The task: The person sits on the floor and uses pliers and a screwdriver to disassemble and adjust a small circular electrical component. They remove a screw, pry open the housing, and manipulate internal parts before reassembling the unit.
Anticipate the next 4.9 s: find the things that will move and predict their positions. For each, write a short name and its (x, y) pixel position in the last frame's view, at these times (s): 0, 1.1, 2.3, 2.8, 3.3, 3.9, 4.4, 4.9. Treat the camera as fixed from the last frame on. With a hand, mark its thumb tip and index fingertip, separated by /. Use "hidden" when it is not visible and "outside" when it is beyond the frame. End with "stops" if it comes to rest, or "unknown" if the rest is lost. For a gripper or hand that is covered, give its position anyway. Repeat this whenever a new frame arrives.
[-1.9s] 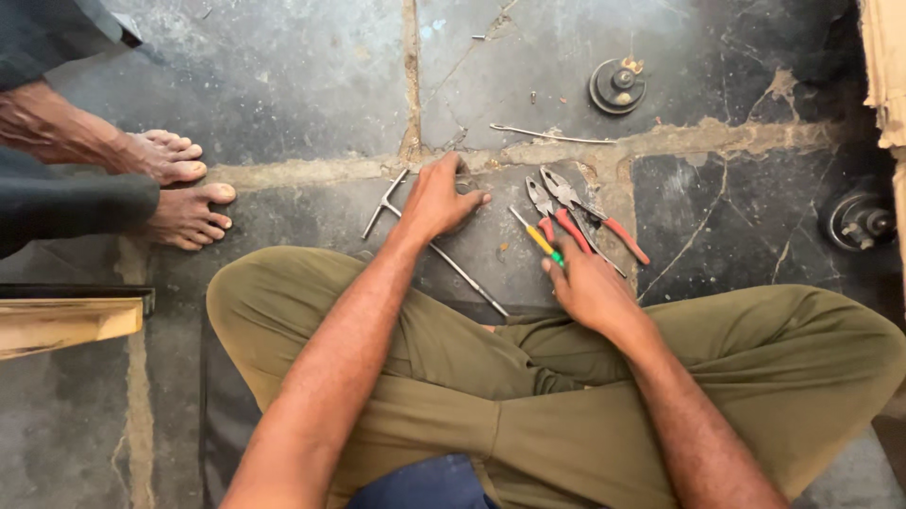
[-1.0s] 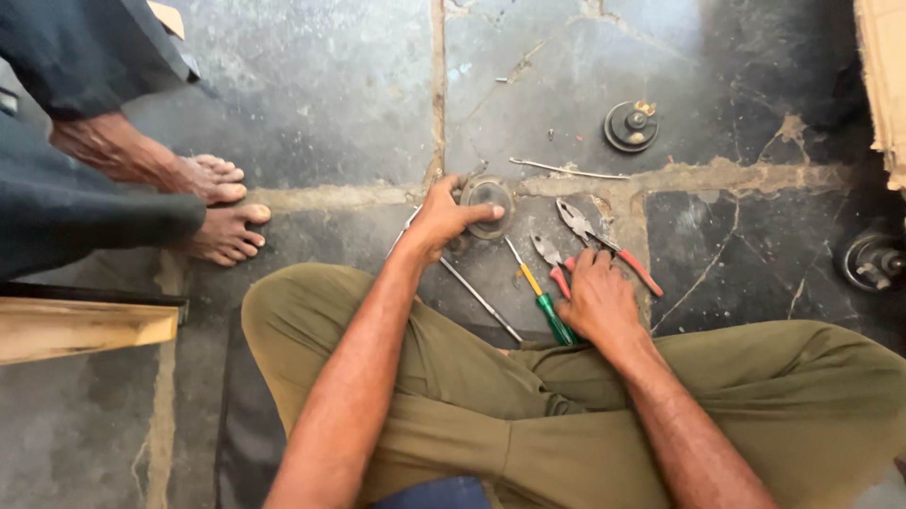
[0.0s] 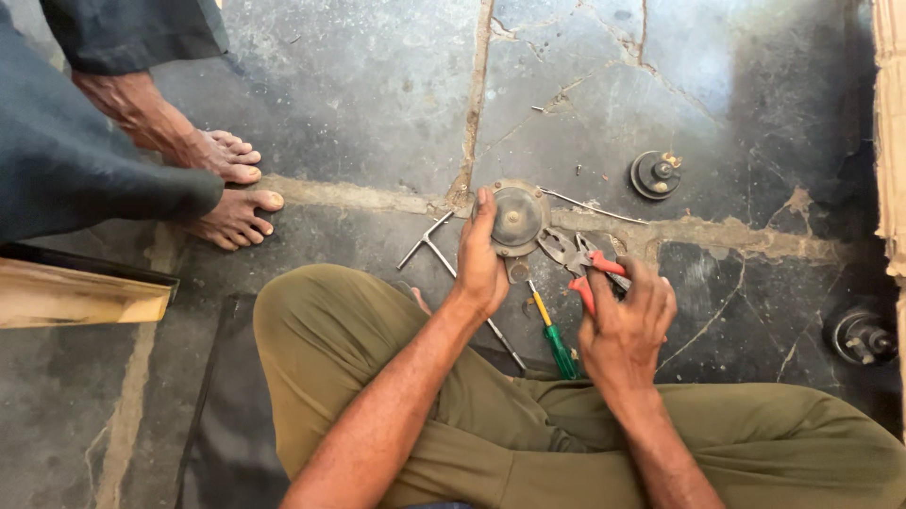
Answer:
round metal horn with mounting bracket: (514, 218) (514, 225) (511, 215) (533, 246) (541, 252) (542, 254) (545, 261) (544, 262)
pliers with two red grips: (583, 266) (581, 278) (624, 269) (614, 264) (625, 277) (655, 280) (624, 279) (620, 280)
left hand: (480, 194)/(510, 191) (478, 193)/(509, 216) (491, 187)/(515, 193) (518, 197)/(540, 227) (528, 205)/(549, 232) (522, 201)/(545, 245) stops
right hand: (590, 302)/(594, 268) (591, 297)/(602, 267) (624, 286)/(631, 245) (628, 285)/(645, 233) (641, 288)/(647, 244) (659, 290)/(669, 266) (641, 293)/(655, 245) (640, 299)/(658, 248)

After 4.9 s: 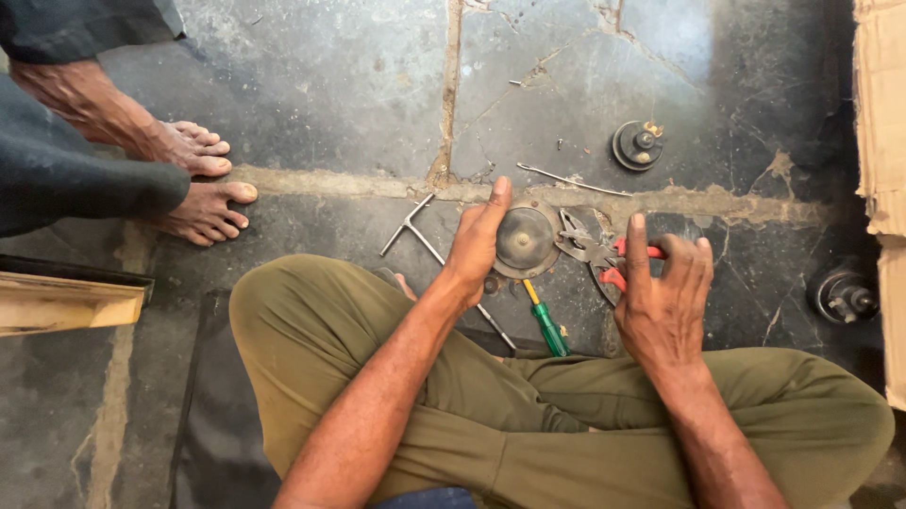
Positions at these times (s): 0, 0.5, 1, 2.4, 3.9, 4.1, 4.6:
round metal horn with mounting bracket: (524, 240) (526, 242) (544, 234) (548, 293) (520, 210) (536, 227) (586, 257)
pliers with two red grips: (600, 254) (609, 256) (644, 245) (635, 285) (626, 259) (613, 259) (681, 246)
left hand: (500, 185)/(522, 229) (503, 185)/(513, 234) (552, 244)/(542, 202) (564, 285)/(567, 276) (476, 186)/(528, 182) (493, 208)/(531, 187) (494, 194)/(600, 218)
right hand: (621, 272)/(637, 219) (619, 262)/(634, 243) (652, 265)/(664, 217) (654, 287)/(667, 249) (610, 275)/(594, 268) (581, 282)/(571, 277) (639, 279)/(648, 256)

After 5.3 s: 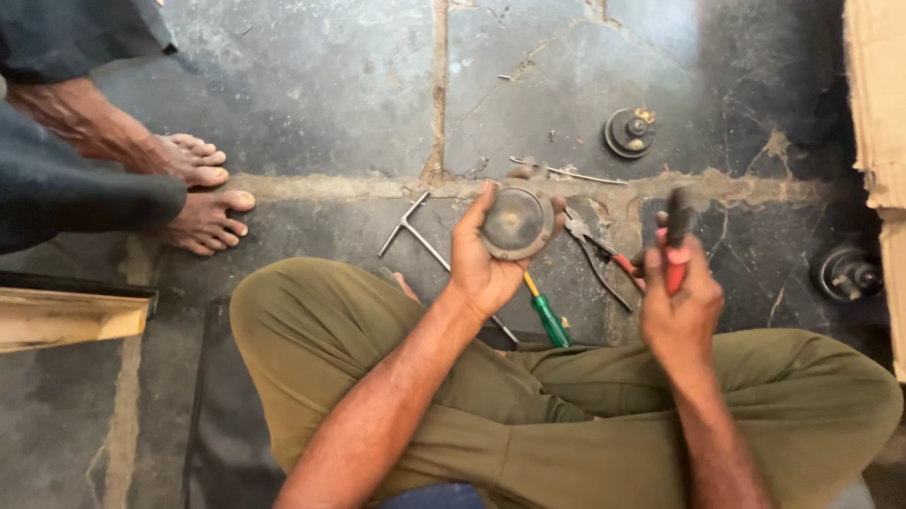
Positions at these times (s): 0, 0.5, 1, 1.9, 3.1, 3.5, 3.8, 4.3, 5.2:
round metal horn with mounting bracket: (514, 221) (503, 213) (504, 215) (521, 248) (527, 251) (530, 255) (535, 333) (538, 238) (508, 201)
pliers with two red grips: (677, 247) (585, 246) (585, 256) (580, 283) (616, 265) (616, 270) (618, 298) (723, 238) (536, 352)
left hand: (486, 181)/(526, 174) (465, 181)/(507, 165) (461, 182)/(504, 166) (523, 199)/(546, 222) (515, 199)/(553, 230) (519, 199)/(540, 226) (557, 265)/(547, 301) (529, 259)/(540, 201) (443, 170)/(536, 193)
right hand: (650, 250)/(660, 225) (605, 269)/(628, 209) (601, 270)/(612, 221) (588, 285)/(602, 256) (640, 274)/(642, 223) (634, 273)/(648, 247) (626, 292)/(654, 265) (696, 248)/(678, 245) (521, 397)/(504, 355)

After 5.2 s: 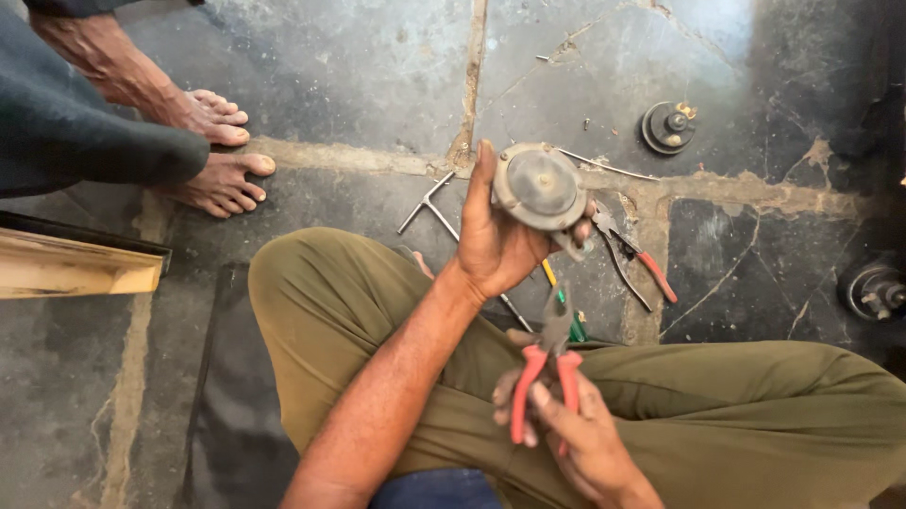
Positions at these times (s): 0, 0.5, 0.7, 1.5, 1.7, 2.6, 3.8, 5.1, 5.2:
round metal horn with mounting bracket: (541, 185) (566, 231) (558, 219) (562, 217) (558, 217) (555, 227) (560, 222) (519, 203) (519, 200)
pliers with two red grips: (553, 342) (542, 336) (549, 329) (547, 319) (545, 320) (539, 329) (543, 318) (547, 323) (551, 326)
left hand: (475, 147)/(571, 179) (531, 173)/(607, 208) (519, 168)/(593, 192) (523, 167)/(599, 201) (518, 166)/(595, 197) (520, 165)/(587, 201) (515, 175)/(592, 199) (456, 159)/(525, 163) (458, 159)/(532, 165)
right hand: (537, 387)/(519, 344) (544, 370)/(502, 335) (556, 369)/(507, 329) (558, 347)/(493, 334) (553, 345)/(492, 334) (533, 356)/(505, 376) (543, 342)/(483, 339) (533, 367)/(498, 353) (537, 361)/(500, 342)

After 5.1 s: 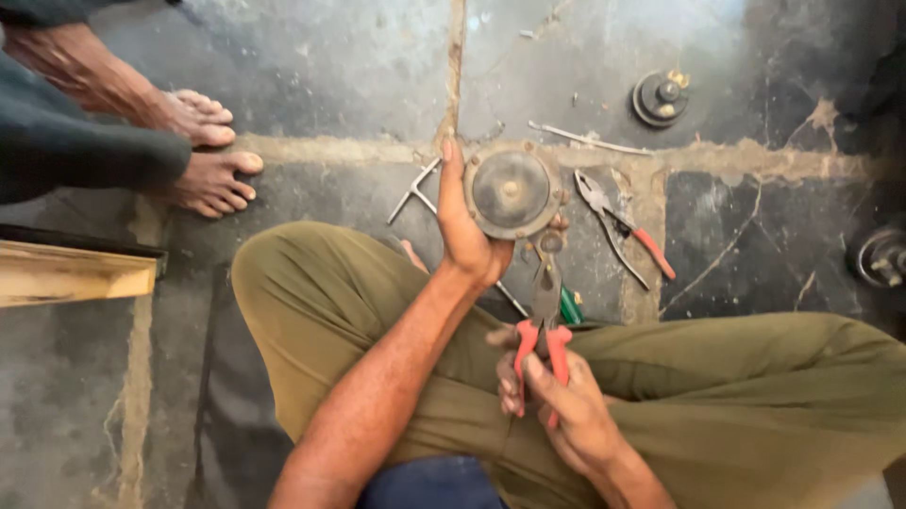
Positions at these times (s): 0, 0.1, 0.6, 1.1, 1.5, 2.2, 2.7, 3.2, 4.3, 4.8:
round metal horn with mounting bracket: (511, 191) (511, 188) (551, 202) (545, 195) (549, 199) (549, 200) (543, 207) (551, 222) (530, 202) (543, 196)
pliers with two red grips: (545, 314) (549, 316) (545, 307) (549, 301) (544, 303) (540, 302) (532, 312) (525, 326) (583, 306) (575, 304)
left hand: (444, 148)/(516, 149) (446, 147)/(524, 150) (506, 160)/(579, 184) (562, 244)/(579, 173) (529, 174)/(580, 192) (511, 154)/(580, 189) (487, 151)/(575, 191) (519, 149)/(589, 206) (468, 134)/(563, 183) (515, 172)/(563, 185)
right hand: (531, 360)/(496, 345) (535, 353)/(498, 334) (544, 335)/(491, 320) (565, 353)/(509, 323) (562, 325)/(504, 328) (551, 327)/(483, 326) (535, 338)/(501, 368) (515, 359)/(497, 383) (571, 341)/(535, 329) (571, 342)/(528, 333)

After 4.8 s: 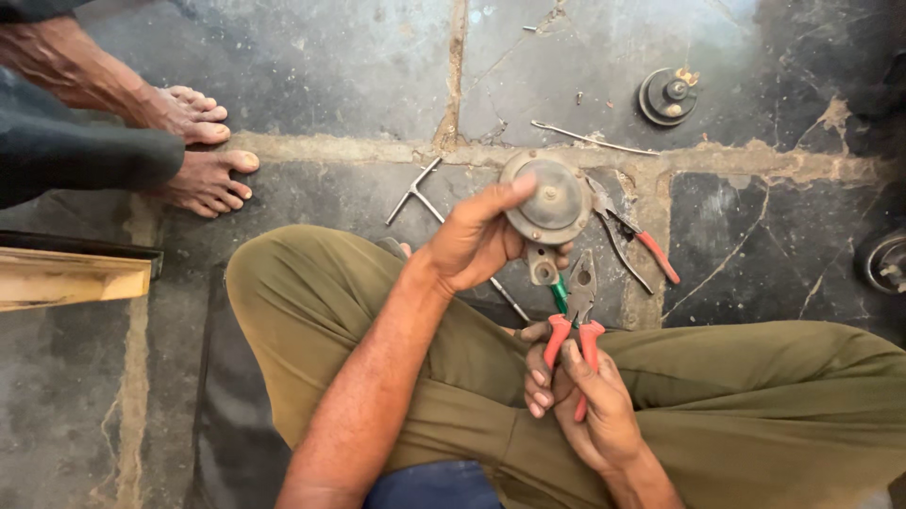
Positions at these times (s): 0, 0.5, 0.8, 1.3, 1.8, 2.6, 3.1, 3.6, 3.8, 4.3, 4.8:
round metal horn with mounting bracket: (546, 197) (532, 182) (541, 181) (555, 196) (551, 204) (560, 229) (557, 245) (565, 218) (563, 213) (511, 142) (533, 179)
pliers with two red grips: (579, 307) (573, 316) (564, 330) (551, 309) (547, 309) (553, 337) (543, 347) (557, 320) (568, 321) (616, 225) (587, 230)
left hand: (517, 172)/(567, 185) (472, 136)/(565, 144) (485, 143)/(579, 145) (507, 173)/(596, 146) (517, 161)/(593, 151) (527, 155)/(560, 202) (556, 165)/(550, 260) (517, 160)/(558, 203) (518, 158)/(575, 196) (466, 92)/(535, 105) (533, 160)/(530, 146)
right hand: (573, 346)/(530, 335) (567, 349)/(518, 336) (542, 382)/(516, 330) (564, 351)/(490, 336) (547, 344)/(493, 335) (545, 366)/(517, 394) (549, 376)/(520, 409) (558, 350)/(510, 358) (575, 350)/(536, 375) (613, 250)/(624, 249) (577, 260)/(614, 235)

